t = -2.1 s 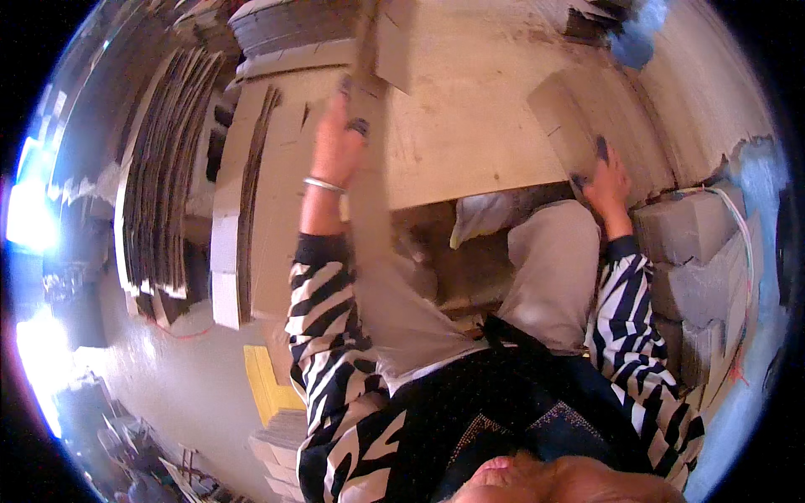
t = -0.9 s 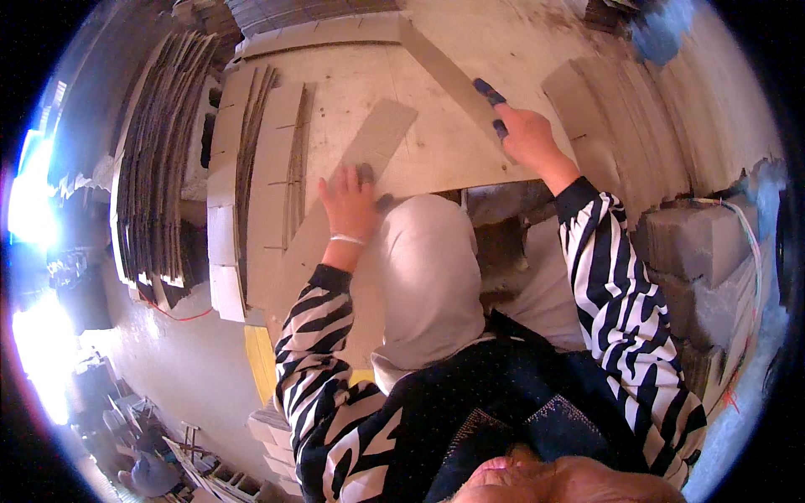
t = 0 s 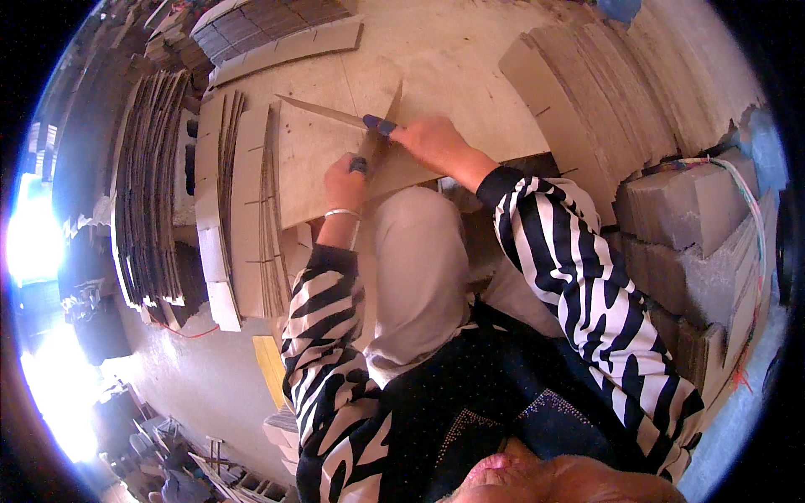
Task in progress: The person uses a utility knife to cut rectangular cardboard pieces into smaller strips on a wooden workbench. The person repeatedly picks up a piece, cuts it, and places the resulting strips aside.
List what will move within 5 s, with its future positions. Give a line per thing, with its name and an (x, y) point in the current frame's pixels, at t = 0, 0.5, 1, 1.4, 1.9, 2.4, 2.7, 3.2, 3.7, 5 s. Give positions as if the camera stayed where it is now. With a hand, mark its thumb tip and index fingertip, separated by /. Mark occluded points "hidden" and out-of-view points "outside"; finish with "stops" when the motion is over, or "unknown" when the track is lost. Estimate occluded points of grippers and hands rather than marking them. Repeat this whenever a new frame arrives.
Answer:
short slotted cardboard strip: (352, 119) (379, 109) (339, 135) (359, 123) (412, 97) (434, 65) (411, 68) (412, 63) (420, 65) hidden
long slotted cardboard strip: (362, 170) (370, 172) (366, 182) (373, 177) (381, 162) (381, 162) (372, 159) (366, 153) (381, 138) (405, 123)
long slotted cardboard strip: (249, 204) (248, 207) (316, 178) (330, 178) (360, 153) (352, 139) (339, 151) (327, 126) (327, 122) (351, 99)
short slotted cardboard strip: (543, 111) (543, 111) (543, 111) (543, 111) (549, 110) (398, 103) (362, 144) (350, 129) (350, 145) (367, 173)
short slotted cardboard strip: hidden hidden hidden hidden hidden hidden (529, 116) (529, 116) (529, 116) (452, 60)
left hand: (360, 164)/(359, 164) (268, 187)/(252, 184) (311, 164)/(311, 157) (312, 149)/(311, 142) (314, 250)/(298, 231) (332, 174)/(327, 157) (322, 180)/(319, 174) (342, 188)/(337, 177) (358, 192)/(360, 177) (317, 134)/(314, 129)
right hand: (412, 141)/(395, 133) (436, 132)/(425, 119) (410, 151)/(391, 143) (421, 135)/(408, 127) (581, 158)/(593, 123) (437, 120)/(441, 99) (389, 140)/(373, 117) (364, 122)/(347, 102) (389, 149)/(373, 129) (509, 100)/(504, 80)

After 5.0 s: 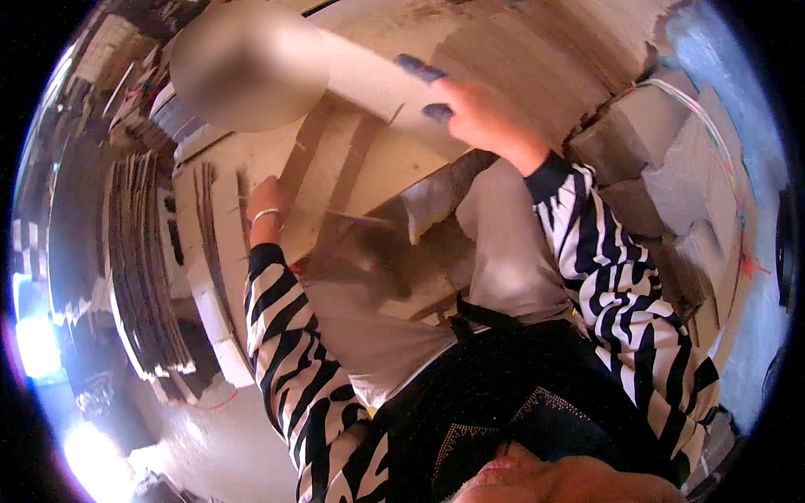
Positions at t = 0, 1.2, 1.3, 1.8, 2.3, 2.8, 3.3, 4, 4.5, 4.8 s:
short slotted cardboard strip: hidden (368, 97) (368, 97) (365, 95) (315, 73) hidden hidden hidden hidden hidden
long slotted cardboard strip: (356, 157) (360, 169) (360, 169) (358, 167) (316, 180) hidden hidden hidden hidden hidden
short slotted cardboard strip: (384, 88) (346, 145) (346, 145) (344, 143) hidden hidden hidden hidden hidden hidden
short slotted cardboard strip: hidden (473, 103) (484, 103) (415, 68) (397, 88) (363, 114) (336, 136) (283, 161) (330, 154) (313, 155)
long slotted cardboard strip: hidden hidden hidden hidden (234, 273) (234, 273) (233, 278) (314, 237) (351, 217) (351, 222)
long slotted cardboard strip: hidden hidden hidden hidden hidden hidden hidden (214, 273) (214, 273) (242, 262)
left hand: (278, 189)/(275, 185) (280, 177)/(263, 162) (273, 177)/(251, 165) (289, 202)/(278, 194) (303, 167)/(289, 140) (201, 310)/(192, 299) (240, 253)/(224, 254) (310, 213)/(311, 210) (258, 224)/(240, 220) (270, 256)/(258, 245)
right hand: (442, 109)/(433, 93) (447, 127)/(440, 98) (527, 138)/(526, 113) (460, 81)/(458, 71) (433, 102)/(432, 85) (426, 129)/(418, 118) (402, 156)/(396, 150) (362, 174)/(350, 171) (391, 167)/(377, 156) (386, 168)/(366, 161)

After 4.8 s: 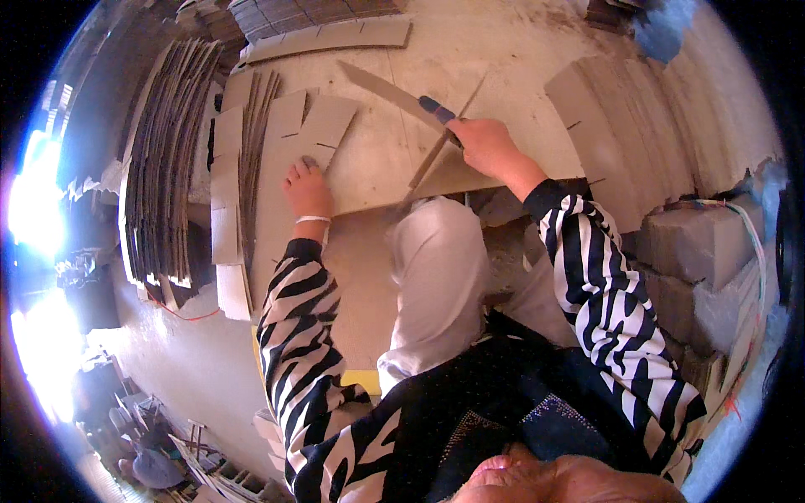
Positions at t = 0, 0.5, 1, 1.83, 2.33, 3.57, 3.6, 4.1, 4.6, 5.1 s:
short slotted cardboard strip: (402, 101) (376, 118) (459, 92) (450, 79) (486, 58) (505, 61) (506, 61) (510, 70) (510, 77) (505, 76)
long slotted cardboard strip: (418, 179) (409, 178) (451, 155) (430, 161) (439, 149) (471, 121) (473, 120) (474, 141) (461, 146) (464, 144)
long slotted cardboard strip: (302, 182) (351, 174) (411, 134) (402, 134) (398, 127) (415, 96) (415, 95) (414, 106) (400, 105) (419, 97)
short slotted cardboard strip: (585, 132) (585, 132) (585, 132) (464, 45) (419, 107) (418, 121) (419, 120) (425, 132) (409, 145) (415, 162)
left hand: (317, 181)/(309, 166) (337, 153)/(338, 147) (347, 178)/(332, 153) (347, 209)/(334, 188) (378, 153)/(377, 144) (403, 175)/(405, 168) (405, 175)/(407, 169) (369, 143)/(368, 136) (355, 148)/(352, 141) (389, 119)/(384, 111)
right hand: (469, 141)/(452, 127) (445, 147)/(429, 136) (497, 124)/(489, 108) (518, 114)/(525, 102) (460, 128)/(460, 107) (475, 161)/(459, 146) (475, 163)/(459, 149) (485, 180)/(471, 165) (461, 187)/(450, 174) (634, 170)/(638, 151)

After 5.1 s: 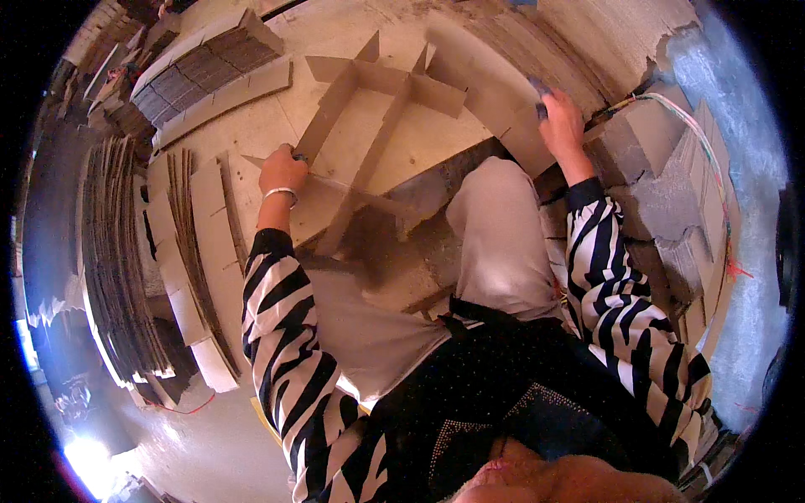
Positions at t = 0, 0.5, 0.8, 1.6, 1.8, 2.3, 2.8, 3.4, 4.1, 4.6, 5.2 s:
short slotted cardboard strip: (386, 79) (368, 70) (383, 78) (371, 76) (346, 64) hidden hidden hidden hidden hidden hidden
long slotted cardboard strip: (371, 157) (365, 165) (362, 171) (370, 157) (324, 174) (177, 286) (173, 285) (173, 285) hidden hidden hidden
short slotted cardboard strip: (493, 91) (365, 99) (352, 109) hidden hidden hidden hidden hidden hidden hidden hidden
short slotted cardboard strip: hidden (484, 98) (484, 98) (484, 98) (460, 96) (460, 81) (335, 128) (256, 157) (351, 126) (350, 123) (346, 132)
long slotted cardboard strip: hidden hidden hidden (224, 258) (224, 258) (224, 258) (226, 259) (308, 223) (335, 198) (334, 197) (326, 209)
left hand: (296, 160)/(291, 154) (295, 164)/(292, 161) (295, 161)/(291, 157) (365, 172)/(355, 145) (320, 151)/(309, 116) (192, 304)/(176, 290) (238, 234)/(228, 232) (300, 196)/(303, 192) (276, 215)/(287, 201) (227, 251)/(211, 251) (220, 255)/(207, 256)
right hand: (543, 116)/(540, 97) (415, 101)/(407, 87) (413, 124)/(398, 112) (396, 119)/(392, 117) (463, 109)/(468, 89) (518, 105)/(517, 85) (428, 143)/(420, 134) (367, 163)/(350, 157) (392, 148)/(376, 135) (382, 147)/(365, 134) (366, 153)/(355, 148)

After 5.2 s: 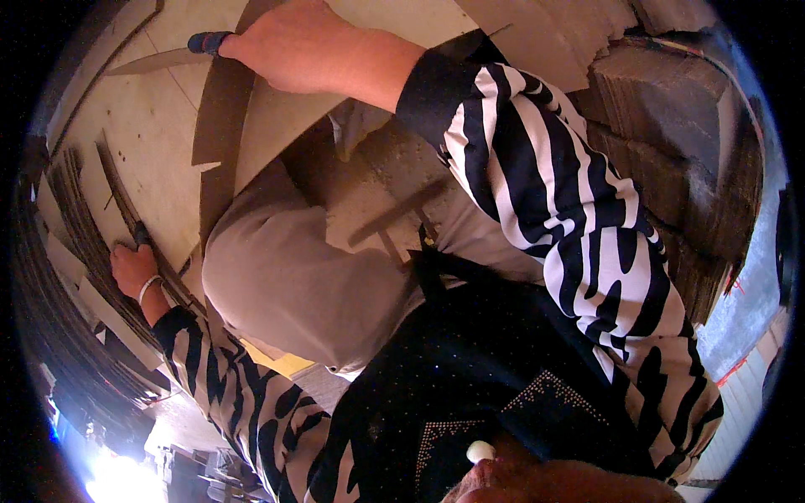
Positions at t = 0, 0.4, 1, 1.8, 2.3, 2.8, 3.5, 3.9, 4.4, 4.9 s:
short slotted cardboard strip: (189, 57) (198, 50) (194, 47) (124, 128) outside outside outside outside outside outside
long slotted cardboard strip: (216, 163) (217, 164) (222, 156) (214, 165) (241, 93) (226, 93) (230, 136) (226, 115) (242, 82) (254, 66)
long slotted cardboard strip: (128, 233) (125, 236) (135, 225) (167, 174) (177, 122) (174, 108) (168, 147) (142, 117) (146, 117) (156, 67)
short slotted cardboard strip: outside outside outside outside outside outside (168, 108) (178, 127) (179, 143) (219, 152)
left hand: (136, 243)/(126, 251) (134, 245)/(122, 255) (137, 233)/(129, 233) (147, 160)/(146, 152) (124, 200)/(116, 169) (166, 196)/(149, 179) (156, 180)/(155, 171) (143, 167)/(131, 157) (226, 169)/(220, 156) (133, 153)/(113, 142)
right hand: (257, 60)/(240, 57) (233, 64)/(233, 59) (279, 54)/(254, 45) (252, 72)/(226, 74) outside (546, 13)/outside (222, 98)/(198, 79) (249, 118)/(230, 118) (263, 135)/(242, 135) (524, 10)/outside

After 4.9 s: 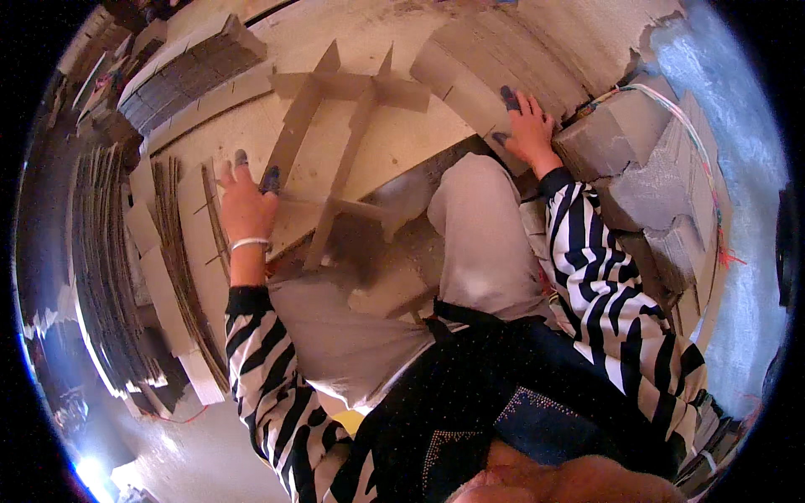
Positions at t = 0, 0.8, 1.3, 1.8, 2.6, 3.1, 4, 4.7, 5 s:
short slotted cardboard strip: (352, 87) (323, 93) (348, 97) (334, 85) hidden hidden hidden hidden hidden
long slotted cardboard strip: (346, 157) (335, 183) (333, 187) (334, 167) (159, 298) stops
long slotted cardboard strip: (289, 136) (275, 170) (281, 162) hidden hidden hidden hidden hidden hidden
short slotted cardboard strip: (314, 204) (302, 218) (305, 214) hidden hidden hidden hidden hidden hidden
short slotted cardboard strip: (472, 103) (308, 130) (312, 148) hidden hidden hidden hidden hidden hidden
short slotted cardboard strip: hidden (458, 102) (458, 102) (458, 102) (432, 49) (335, 126) (279, 160) (313, 148) (269, 173)
long slotted cardboard strip: hidden (205, 268) (205, 268) (205, 268) (205, 268) (221, 267) (309, 219) (344, 216) (333, 222)
long slotted cardboard strip: hidden hidden hidden hidden hidden hidden (211, 284) (212, 276) (245, 258)
left hand: (260, 180)/(248, 167) (260, 194)/(257, 191) (268, 186)/(264, 182) (346, 193)/(326, 167) (171, 305)/(161, 295) (226, 240)/(200, 231) (311, 205)/(314, 200) (226, 251)/(210, 254) (248, 232)/(244, 226)
right hand: (507, 127)/(512, 107) (372, 124)/(353, 113) (368, 158)/(350, 151) (354, 142)/(355, 143) (490, 95)/(488, 84) (405, 140)/(390, 127) (360, 171)/(350, 166) (381, 165)/(365, 154) (363, 182)/(341, 176)

